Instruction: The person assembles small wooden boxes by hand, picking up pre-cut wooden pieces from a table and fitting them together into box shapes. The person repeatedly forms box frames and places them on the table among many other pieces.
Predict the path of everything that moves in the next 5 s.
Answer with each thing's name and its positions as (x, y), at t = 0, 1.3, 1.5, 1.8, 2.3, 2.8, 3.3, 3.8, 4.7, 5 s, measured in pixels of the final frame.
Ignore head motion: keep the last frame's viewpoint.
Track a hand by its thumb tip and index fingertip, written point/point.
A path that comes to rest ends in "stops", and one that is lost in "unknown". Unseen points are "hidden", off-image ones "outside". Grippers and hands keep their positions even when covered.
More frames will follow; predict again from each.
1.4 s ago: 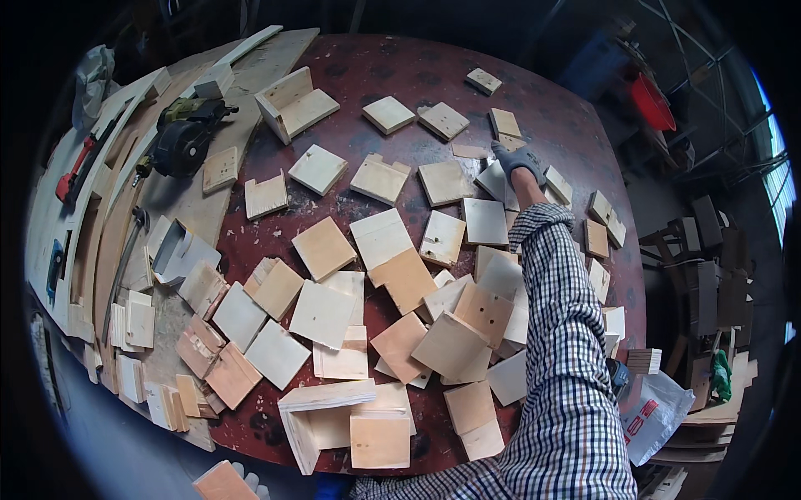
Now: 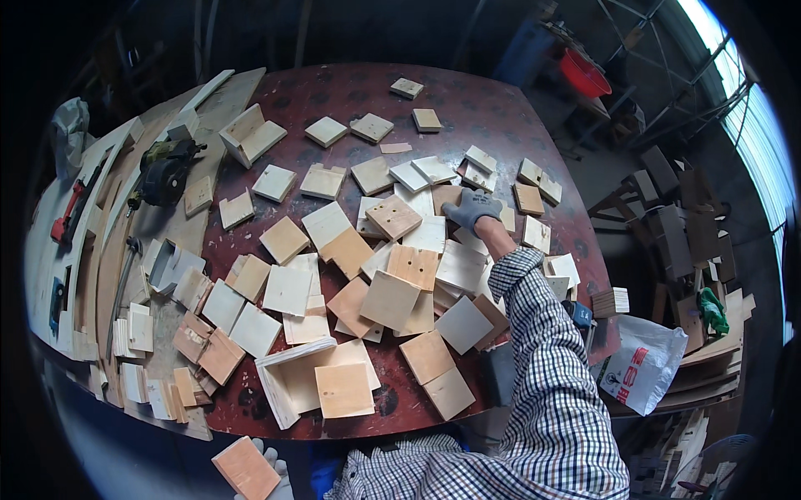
reddish-orange square wooden piece: hidden (236, 480) (236, 479) (241, 480) (259, 491) (265, 491) (268, 487) (271, 481) (292, 471) (286, 476)
pinkish-brown square wooden piece: (447, 199) (456, 194) (462, 181) (469, 209) (413, 348) (346, 374) (347, 374) (343, 375) (358, 373) (352, 373)
right hand: (445, 209)/(466, 197) (449, 213)/(475, 192) (451, 199)/(477, 188) (512, 215)/(458, 205) (430, 399)/(420, 332) (370, 399)/(349, 368) (376, 405)/(345, 357) (365, 402)/(350, 336) (347, 409)/(379, 361) (341, 415)/(372, 362)

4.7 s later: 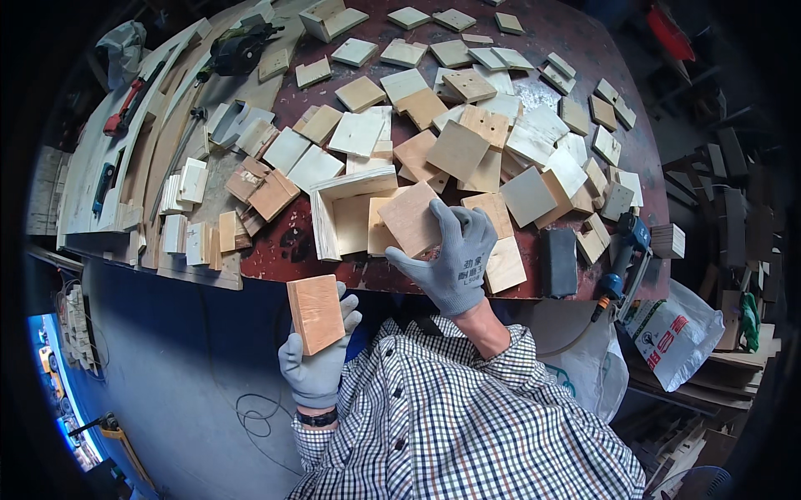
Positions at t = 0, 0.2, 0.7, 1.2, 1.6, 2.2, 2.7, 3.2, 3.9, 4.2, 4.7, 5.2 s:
reddish-orange square wooden piece: (317, 314) (308, 321) (300, 330) (294, 334) (295, 335) (296, 335) (304, 297) (366, 211) (383, 217) (387, 218) (354, 207) (307, 245)
pinkish-brown square wooden piece: (413, 219) (407, 221) (422, 222) (407, 213) (403, 216) (401, 220) (390, 220) (390, 220) (394, 221) (395, 221) (398, 222) (447, 183)
left hand: (290, 339)/(317, 283) (280, 346)/(308, 292) (274, 356)/(299, 301) (270, 361)/(292, 307) unknown
right hand: (393, 254)/(439, 200) (385, 263)/(431, 203) (443, 255)/(399, 189) (420, 245)/(397, 177) (411, 250)/(395, 181) (403, 257)/(397, 177) (483, 216)/(463, 201) (438, 233)/(436, 210) (425, 233)/(426, 210) (430, 232)/(432, 209) (407, 257)/(431, 185) (441, 220)/(479, 159)

